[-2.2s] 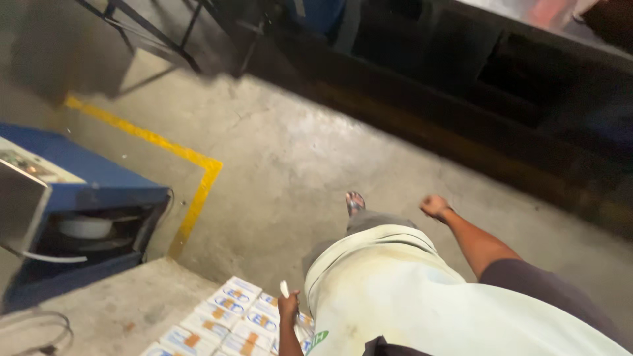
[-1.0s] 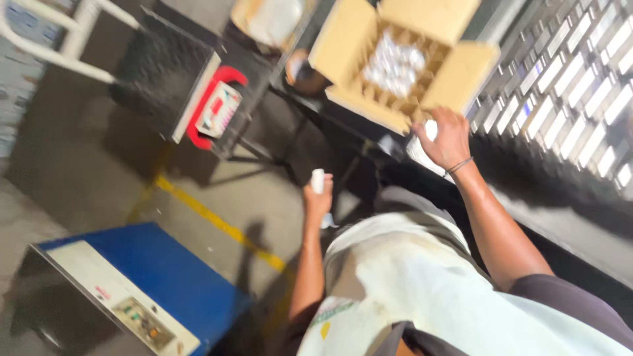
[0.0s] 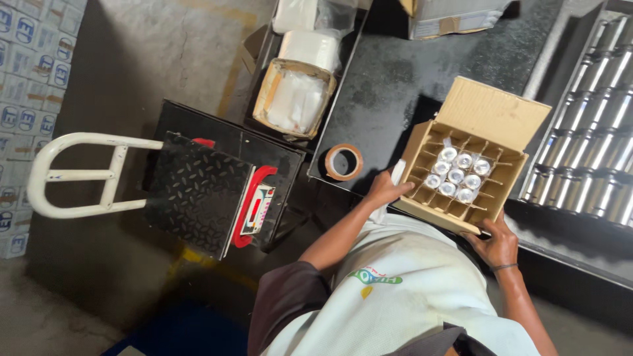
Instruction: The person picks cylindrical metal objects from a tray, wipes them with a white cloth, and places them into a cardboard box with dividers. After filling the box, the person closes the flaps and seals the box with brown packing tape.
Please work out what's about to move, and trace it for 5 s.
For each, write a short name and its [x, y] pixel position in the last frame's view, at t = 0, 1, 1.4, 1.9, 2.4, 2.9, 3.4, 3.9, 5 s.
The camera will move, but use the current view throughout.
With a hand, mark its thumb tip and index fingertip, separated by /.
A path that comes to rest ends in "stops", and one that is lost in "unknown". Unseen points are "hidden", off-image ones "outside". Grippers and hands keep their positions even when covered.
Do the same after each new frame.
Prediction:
white bundle of plastic bags: [395, 180] [447, 189] [442, 190] [476, 226] [392, 209] [416, 212] [447, 204] [470, 205] [362, 218]
steel cylinder: hidden hidden hidden [464, 197] [420, 207] hidden hidden hidden hidden
clear plastic bag: hidden [469, 216] [466, 203] [459, 183] [420, 207] hidden hidden hidden hidden
clear plastic bag: hidden hidden hidden hidden hidden [453, 206] [472, 210] [489, 211] [392, 193]
left hand: [414, 184]/[402, 173] [462, 203]/[452, 191] [456, 199]/[447, 197] [481, 221]/[482, 215] [406, 209]/[404, 185] [431, 193]/[435, 185] [455, 215]/[452, 206] [478, 213]/[476, 201] [367, 190]/[367, 194]
right hand: [463, 232]/[475, 223] [487, 225]/[500, 224] [570, 220]/[617, 220] [476, 229]/[484, 215] [415, 226]/[424, 198] [466, 200]/[466, 204] [490, 229]/[528, 205] [578, 204]/[596, 227] [383, 209]/[380, 205]

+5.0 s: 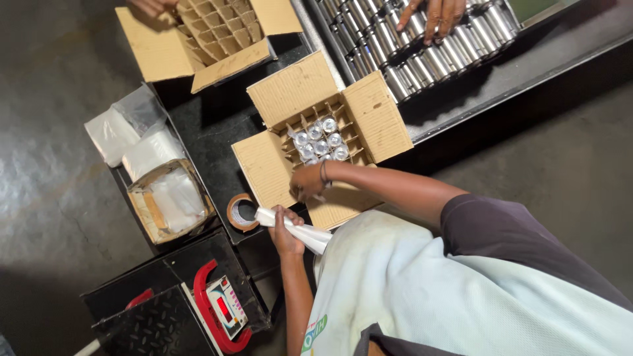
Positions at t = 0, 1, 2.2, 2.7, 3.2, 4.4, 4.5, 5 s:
white bundle of plastic bags: [295, 229] [327, 164] [302, 213] [307, 189] [327, 160] [317, 205] [321, 202] [336, 159]
clear plastic bag: hidden [356, 170] [306, 172] hidden hidden hidden hidden hidden
clear plastic bag: hidden hidden hidden hidden [350, 152] [334, 176] hidden hidden
left hand: [278, 207]/[282, 209] [342, 162]/[344, 160] [291, 191]/[295, 192] [298, 178]/[301, 166] [336, 163]/[335, 160] [311, 185]/[313, 178] [318, 185]/[320, 178] [342, 161]/[336, 155]
right hand: [303, 208]/[301, 206] [356, 162]/[346, 140] [303, 175]/[300, 165] [311, 175]/[309, 168] [366, 149]/[357, 123] [352, 192]/[337, 165] [344, 187]/[337, 159] [360, 166]/[356, 149]

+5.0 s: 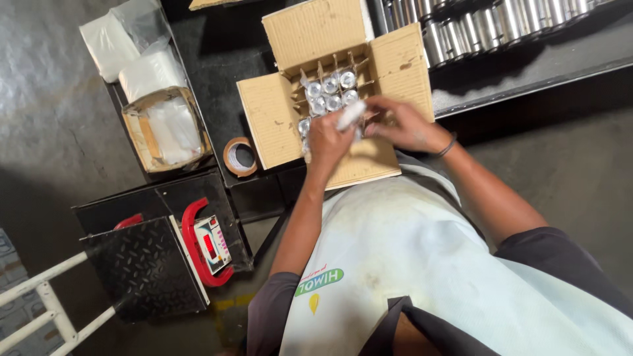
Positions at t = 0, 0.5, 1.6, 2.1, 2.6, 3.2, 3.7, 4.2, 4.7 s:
white bundle of plastic bags: [347, 118] [321, 119] [335, 146] [358, 138] [342, 118] [303, 161] [306, 157] [338, 129] [321, 115]
steel cylinder: hidden hidden hidden hidden [443, 67] [300, 115] stops
clear plastic bag: [358, 125] [353, 102] hidden hidden hidden hidden hidden hidden hidden
clear plastic bag: hidden hidden hidden [384, 145] [367, 100] [298, 115] hidden hidden hidden
clear plastic bag: hidden hidden hidden hidden hidden hidden hidden [363, 135] [346, 104]
left hand: [353, 122]/[348, 114] [336, 117]/[332, 124] [335, 129]/[338, 118] [373, 128]/[371, 118] [357, 114]/[352, 112] [284, 131]/[293, 139] [303, 138]/[304, 127] [353, 117]/[349, 117] [334, 113]/[330, 120]

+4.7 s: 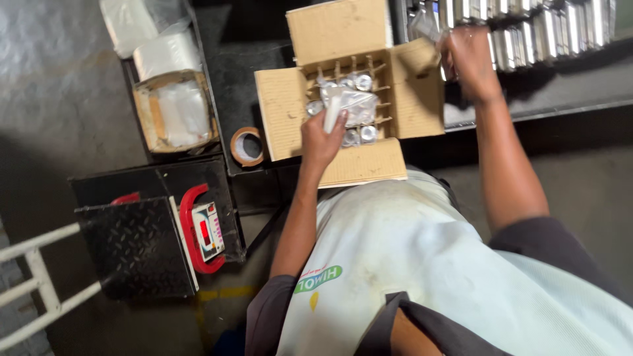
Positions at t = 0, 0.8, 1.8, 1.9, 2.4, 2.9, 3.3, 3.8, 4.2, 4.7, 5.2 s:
white bundle of plastic bags: [332, 113] [314, 163] [324, 110] [324, 110] [361, 126] [318, 163] [337, 152] [336, 119] [345, 118] [319, 145] [323, 144]
steel cylinder: [429, 30] [316, 88] [315, 93] stops
steel cylinder: hidden hidden hidden hidden [346, 114] [314, 75] stops
steel cylinder: hidden hidden hidden hidden hidden hidden hidden hidden [448, 74] [361, 118] [331, 73]
clear plastic bag: [358, 105] [316, 88] hidden hidden hidden hidden hidden hidden hidden hidden hidden
clear plastic bag: hidden hidden [341, 100] [347, 103] [334, 112] [315, 75] hidden hidden hidden hidden hidden
clear plastic bag: hidden hidden hidden hidden hidden hidden [341, 121] [348, 111] [372, 104] [346, 118] hidden
left hand: [345, 112]/[341, 119] [311, 136]/[314, 135] [335, 110]/[329, 111] [339, 111]/[333, 115] [358, 124]/[361, 118] [314, 140]/[317, 135] [327, 126]/[330, 116] [346, 120]/[343, 123] [359, 114]/[351, 109] [316, 117]/[320, 120] [328, 129]/[327, 118]
right hand: [439, 45]/[442, 59] [315, 95]/[310, 90] [423, 57]/[441, 33] [443, 25]/[473, 6] [365, 123]/[358, 109] [321, 87]/[320, 53] [345, 121]/[349, 119] [435, 98]/[448, 76] [461, 83]/[457, 96] [367, 120]/[365, 102] [346, 114]/[350, 97]

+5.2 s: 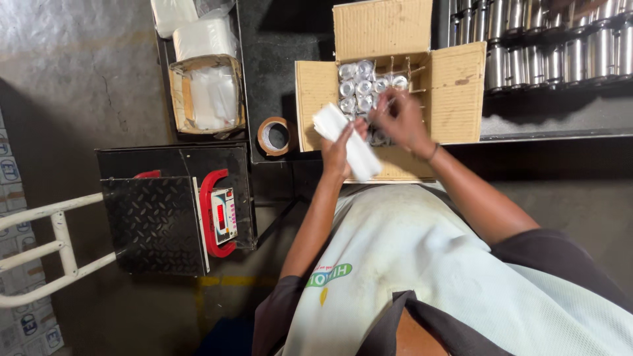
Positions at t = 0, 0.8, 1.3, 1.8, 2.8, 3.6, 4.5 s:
white bundle of plastic bags: [347, 141] [358, 112] [400, 121] [355, 150] [355, 109] [365, 136] [374, 138]
steel cylinder: hidden hidden [390, 108] [383, 68] stops
steel cylinder: hidden hidden hidden hidden hidden [390, 116] [402, 67]
clear plastic bag: hidden [387, 111] [374, 109] [382, 68] hidden hidden hidden
clear plastic bag: hidden hidden hidden hidden [377, 107] [390, 118] hidden
left hand: [354, 126]/[354, 115] [372, 116]/[364, 120] [390, 115]/[395, 113] [363, 128]/[364, 125] [370, 110]/[366, 109] [378, 118]/[383, 120] [375, 116]/[377, 111]
right hand: [375, 113]/[380, 96] [506, 29]/[546, 13] [397, 124]/[394, 104] [386, 84]/[397, 47] [524, 39]/[553, 22] [398, 122]/[391, 116] [400, 112]/[402, 110]

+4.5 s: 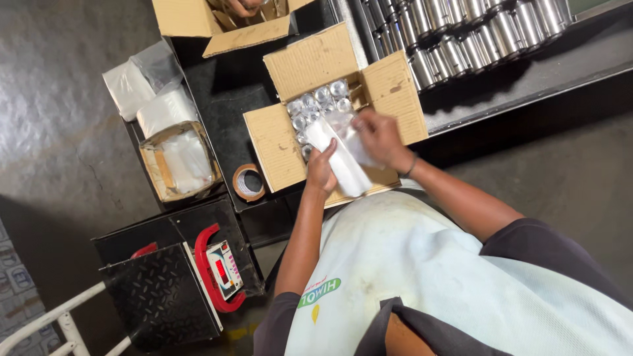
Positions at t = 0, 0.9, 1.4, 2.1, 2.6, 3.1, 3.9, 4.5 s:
white bundle of plastic bags: [337, 156] [334, 133] [328, 149] [327, 159] [350, 137] [340, 133] [322, 161] [324, 162]
steel cylinder: hidden [435, 67] [369, 146] hidden hidden [373, 144] stops
steel cylinder: hidden hidden hidden hidden [422, 70] [423, 68] [368, 131] [370, 131]
clear plastic bag: [352, 136] [358, 121] [365, 144] hidden hidden hidden hidden hidden
clear plastic bag: hidden hidden hidden hidden [363, 139] [359, 123] [359, 134] [371, 130]
left hand: [331, 137]/[333, 130] [346, 128]/[343, 131] [332, 126]/[338, 130] [337, 141]/[336, 134] [361, 139]/[358, 132] [353, 135]/[349, 138] [321, 137]/[328, 141] [327, 143]/[327, 141]
right hand: [349, 128]/[351, 125] [436, 80]/[444, 91] [374, 143]/[365, 131] [359, 146]/[360, 132] [374, 147]/[369, 124] [419, 79]/[438, 75] [369, 139]/[366, 123] [380, 148]/[374, 131]

